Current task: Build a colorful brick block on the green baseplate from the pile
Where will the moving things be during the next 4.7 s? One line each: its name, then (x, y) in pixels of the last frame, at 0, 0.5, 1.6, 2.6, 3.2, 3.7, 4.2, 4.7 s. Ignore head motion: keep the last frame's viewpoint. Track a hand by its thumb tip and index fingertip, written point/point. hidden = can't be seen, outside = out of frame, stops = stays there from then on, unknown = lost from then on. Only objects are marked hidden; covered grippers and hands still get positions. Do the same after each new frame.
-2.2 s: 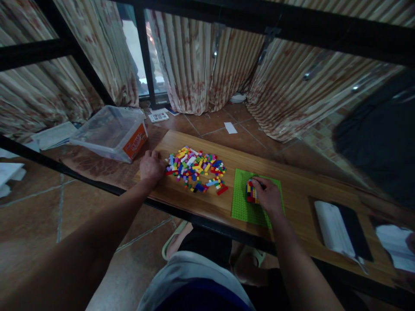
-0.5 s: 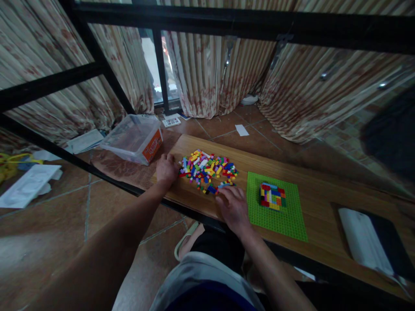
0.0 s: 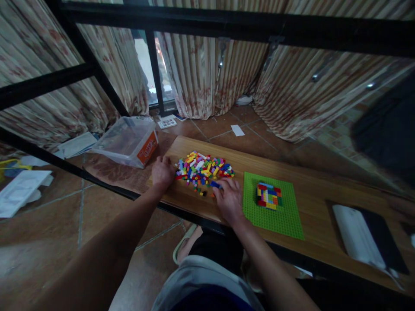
blue toy brick: (215, 184) (273, 196) (270, 188) (264, 185) (270, 187) stops
right hand: (214, 187)/(213, 184) (278, 198)/(274, 196) (276, 189)/(272, 186) (270, 182)/(266, 183) (280, 182)/(268, 183) (276, 184)/(269, 185) (260, 191)/(255, 187) (231, 195)/(228, 194)

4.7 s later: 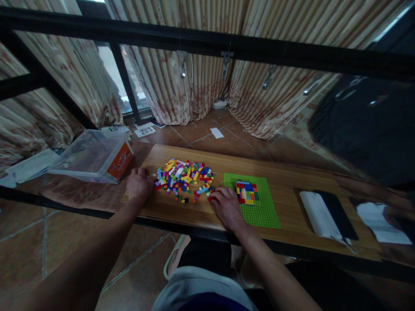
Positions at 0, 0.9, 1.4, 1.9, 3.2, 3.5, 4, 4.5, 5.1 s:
small yellow toy brick: hidden hidden hidden (195, 181) (201, 186) stops
right hand: (212, 199)/(210, 198) (201, 191)/(198, 188) (183, 181)/(180, 177) (192, 183)/(192, 184) (198, 187)/(202, 184) (200, 187)/(200, 185) (198, 189)/(198, 186) (199, 187)/(198, 187) (200, 184)/(200, 183)

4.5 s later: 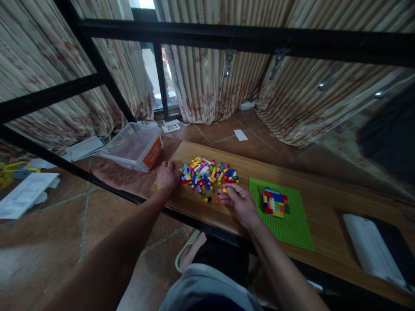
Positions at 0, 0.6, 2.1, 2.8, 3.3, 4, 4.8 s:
small yellow toy brick: (225, 190) (226, 188) hidden (296, 200) (288, 195) stops
right hand: (227, 187)/(224, 187) (227, 185)/(226, 183) (220, 178)/(221, 176) (292, 205)/(296, 200) (284, 201)/(286, 194) (286, 196)/(283, 191) (288, 196)/(283, 191)

